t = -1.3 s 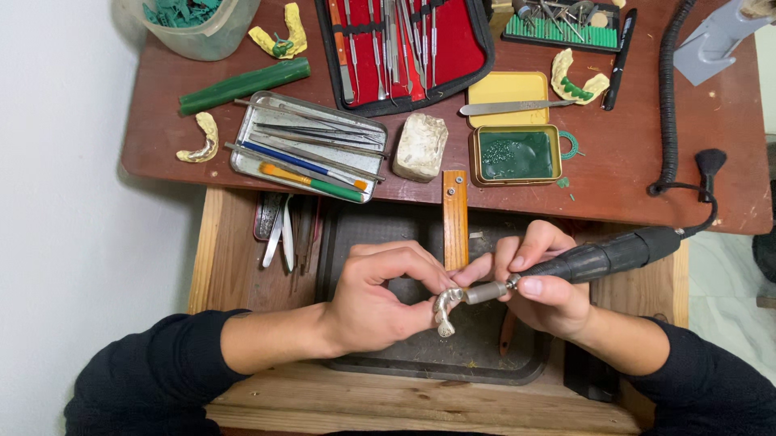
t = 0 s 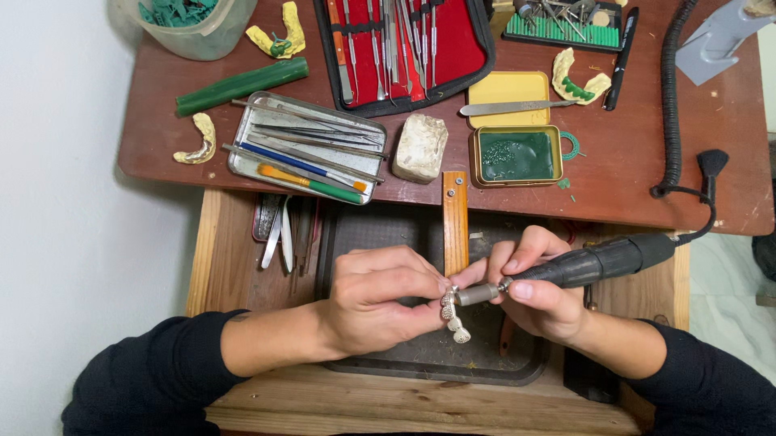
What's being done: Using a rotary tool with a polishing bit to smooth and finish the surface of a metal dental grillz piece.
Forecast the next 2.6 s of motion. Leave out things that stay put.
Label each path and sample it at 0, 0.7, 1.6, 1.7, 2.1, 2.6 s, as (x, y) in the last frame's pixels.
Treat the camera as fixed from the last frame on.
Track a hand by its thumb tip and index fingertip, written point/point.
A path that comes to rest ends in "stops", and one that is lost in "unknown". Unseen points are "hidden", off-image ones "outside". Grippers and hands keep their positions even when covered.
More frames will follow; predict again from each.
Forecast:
silver metal dental grillz piece: (451, 315) (450, 321) (445, 299) stops
left hand: (457, 296)/(443, 301) (460, 301)/(442, 307) (450, 295)/(438, 282) stops

